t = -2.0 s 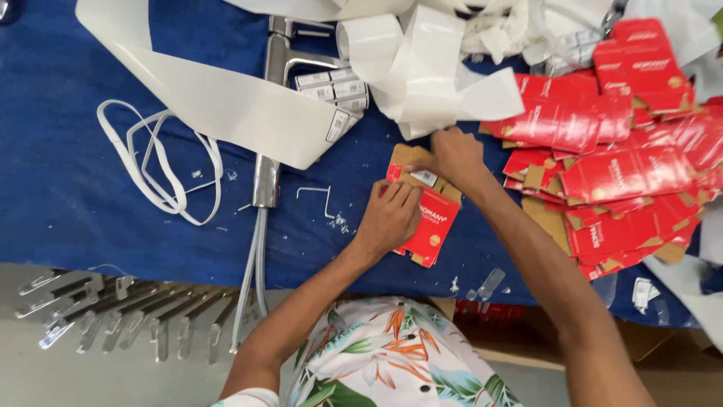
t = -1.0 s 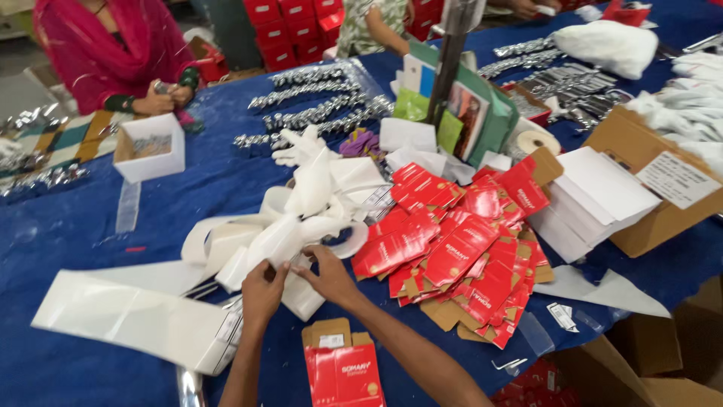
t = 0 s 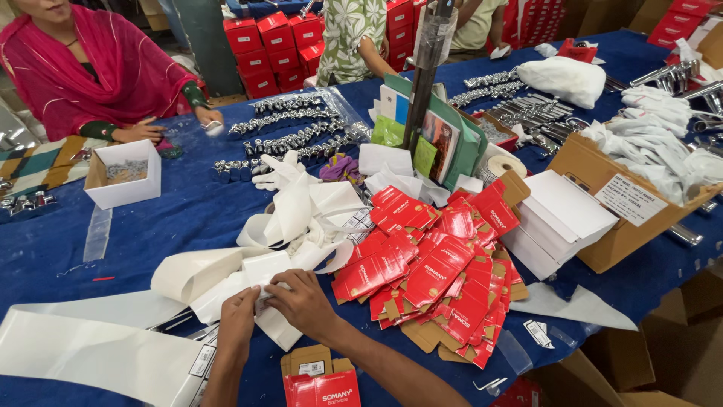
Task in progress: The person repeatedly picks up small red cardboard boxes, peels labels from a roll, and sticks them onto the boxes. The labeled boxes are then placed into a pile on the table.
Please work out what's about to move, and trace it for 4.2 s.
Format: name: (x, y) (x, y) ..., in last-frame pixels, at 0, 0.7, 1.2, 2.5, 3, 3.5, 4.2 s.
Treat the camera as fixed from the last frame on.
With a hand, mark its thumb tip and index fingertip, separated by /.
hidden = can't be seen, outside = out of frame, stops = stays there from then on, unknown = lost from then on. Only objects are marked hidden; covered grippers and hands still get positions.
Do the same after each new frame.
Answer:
flat red cardboard box: (320, 381) (320, 381) (320, 381) (320, 381) (331, 363) (335, 374) (337, 382)
white label roll with curled strip: (275, 308) (271, 310) (262, 309) stops
left hand: (257, 287)/(270, 294) (260, 275)/(271, 288) (250, 278)/(265, 287) (255, 335)/(252, 330) (308, 362)/(307, 359) (310, 369)/(310, 362) (306, 372)/(307, 363)
right hand: (270, 303)/(269, 286) (268, 297)/(267, 284) (255, 297)/(253, 285) (351, 312)/(351, 291) (345, 349)/(349, 339) (328, 373)/(333, 363) (339, 389)/(335, 345)

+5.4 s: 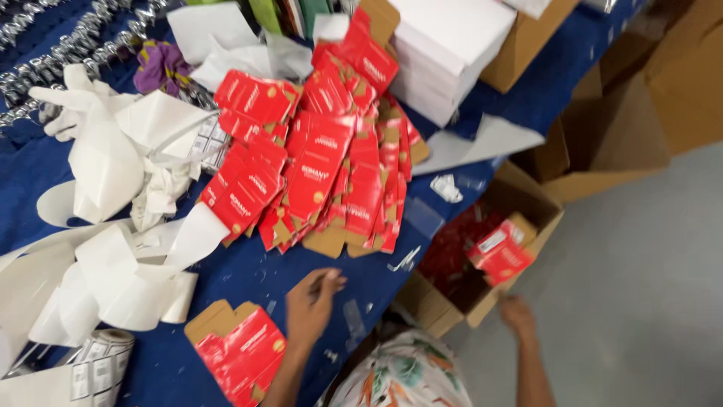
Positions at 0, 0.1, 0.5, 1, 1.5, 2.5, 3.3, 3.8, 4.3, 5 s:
flat red cardboard box: (502, 251) (482, 240) hidden hidden hidden hidden hidden hidden hidden hidden
flat red cardboard box: (238, 352) (238, 352) (228, 351) (237, 340) (237, 337) (259, 339) (284, 323) (284, 295) stops
roll of printed QR labels with long backing strip: (99, 364) (99, 364) (99, 364) (99, 364) (99, 364) (99, 364) (99, 364) (99, 364) (63, 377) (125, 324)
left hand: (331, 272)/(338, 272) (302, 277)/(306, 275) (233, 350)/(206, 351) (248, 335)/(198, 346) (229, 340)/(205, 329) (255, 352)/(251, 341) (268, 346)/(262, 331) (138, 372)/(113, 376) (31, 388)/outside (30, 393)/outside
right hand: (487, 277)/(494, 298) (458, 286)/(468, 290) (372, 299)/(373, 281) (271, 332)/(279, 298) (255, 324)/(267, 301) (263, 320)/(253, 317) (275, 322)/(269, 309) (233, 277)/(233, 250) (72, 372)/(35, 375) (139, 357)/(131, 352)

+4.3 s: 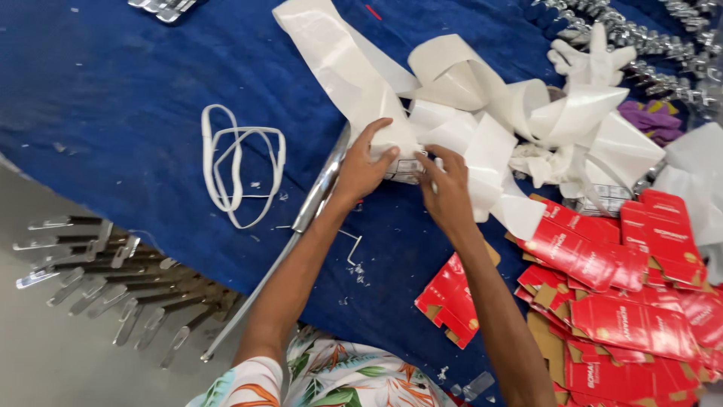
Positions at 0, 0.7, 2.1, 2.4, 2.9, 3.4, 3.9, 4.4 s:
white label roll with curled strip: (480, 190) (480, 190) (480, 190) (475, 201) (482, 204) (476, 199) (503, 206) (503, 206)
left hand: (399, 149)/(388, 115) (394, 149)/(366, 110) (456, 213)/(448, 195) (473, 173)/(466, 176) (476, 183)/(467, 193) (472, 181)/(468, 198) (475, 173)/(458, 152) (477, 259)/(479, 253)
right hand: (417, 173)/(417, 152) (445, 222)/(450, 215) (494, 252)/(507, 242) (486, 211)/(507, 197) (502, 201)/(515, 193) (476, 201)/(484, 191) (557, 270)/(568, 263) (478, 283)/(489, 284)

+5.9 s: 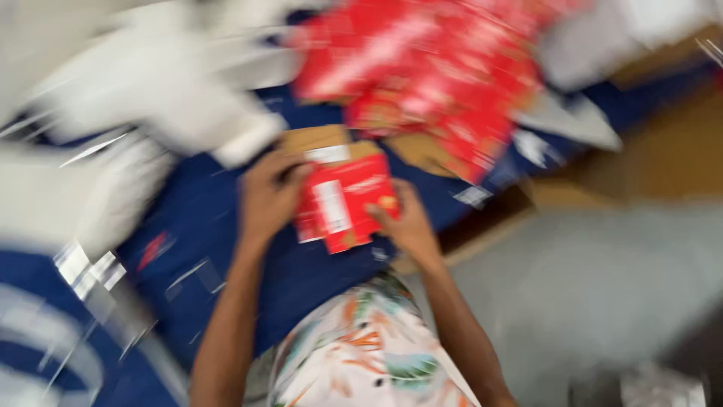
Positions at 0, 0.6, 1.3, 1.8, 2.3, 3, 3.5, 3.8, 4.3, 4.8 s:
flat red cardboard box: (348, 194) (564, 190) hidden hidden hidden hidden hidden hidden hidden hidden
flat red cardboard box: (307, 224) (307, 224) (307, 224) (307, 224) (307, 224) (307, 224) (321, 187) stops
roll of printed QR labels with long backing strip: (119, 187) (119, 187) (119, 187) (92, 186) (74, 210) (106, 182) stops
white label roll with curled strip: (243, 133) (243, 133) (243, 133) (243, 133) (243, 133) (243, 133) (243, 133) (243, 133) (243, 133) (190, 150)
left hand: (309, 166)/(307, 158) (289, 193)/(286, 184) (152, 184)/(122, 176) (69, 217)/(12, 205) (48, 219)/(21, 207) (193, 191)/(189, 183) (311, 181)/(295, 163) (306, 181)/(298, 171) (195, 154)/(158, 146) (134, 88)/(153, 90)
right hand: (369, 204)/(383, 186) (585, 221)/(584, 216) (533, 141)/(545, 136) (230, 208)/(226, 196) (103, 240)/(66, 242) (285, 183)/(276, 174) (299, 141)/(301, 132) (299, 147)/(307, 111) (278, 129)/(279, 96) (190, 84)/(201, 60)

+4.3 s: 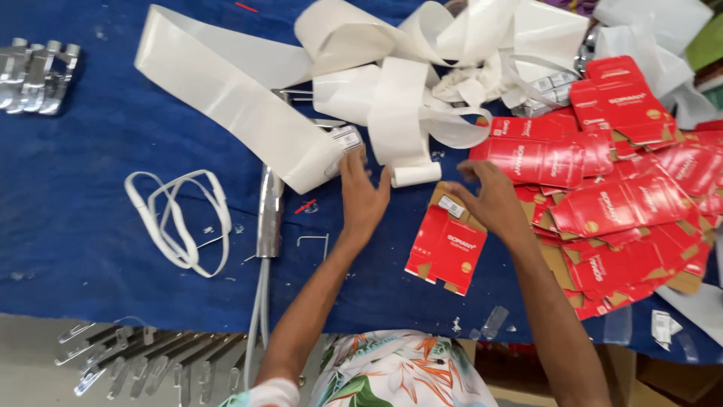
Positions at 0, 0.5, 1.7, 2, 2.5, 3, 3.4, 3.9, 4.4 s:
flat red cardboard box: (448, 241) (448, 241) (443, 242) (452, 241) (454, 243) (563, 321) (557, 351) hidden hidden
stack of flat red boxes: hidden hidden hidden hidden hidden hidden hidden (592, 200) (505, 211)
left hand: (391, 167)/(372, 150) (398, 112)/(401, 118) (430, 200)/(431, 185) (441, 212)/(448, 201) (442, 211)/(449, 202) (481, 261)/(490, 243) (471, 252)/(471, 243) (513, 239)/(522, 200) (467, 226)/(464, 209)
right hand: (450, 184)/(464, 163) (425, 125)/(441, 116) (447, 226)/(461, 219) (442, 230)/(460, 228) (426, 278)/(463, 226) (581, 336)/(599, 320) (611, 375)/(615, 374) (554, 235)/(574, 177) (594, 239)/(669, 241)

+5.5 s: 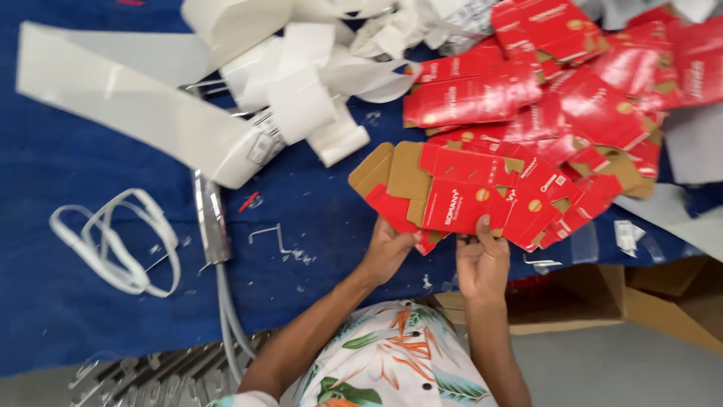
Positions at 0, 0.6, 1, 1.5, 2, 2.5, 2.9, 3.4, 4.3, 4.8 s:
stack of flat red boxes: (441, 192) (416, 213) (408, 206) (418, 199) (410, 192) (381, 233) (381, 233) (381, 233) (380, 208) (379, 202)
roll of printed QR labels with long backing strip: (262, 138) (262, 138) (262, 138) (262, 138) (262, 138) (243, 145) (227, 154) (250, 143) (260, 119) (260, 119)
left hand: (418, 232)/(412, 202) (367, 191)/(382, 187) (376, 175)/(390, 185) (404, 207)/(400, 186) (394, 212)/(384, 197) (236, 152)/(215, 157) (220, 143)/(216, 129) (232, 134)/(238, 122) (413, 203)/(394, 171) (398, 202)/(397, 189)
right hand: (480, 219)/(487, 204) (458, 245)/(465, 218) (420, 228)/(434, 207) (428, 213)/(446, 182) (424, 213)/(424, 204) (334, 197)/(340, 174) (250, 165)/(230, 154) (254, 162)/(246, 152) (410, 152)/(411, 134) (383, 169)/(399, 141)

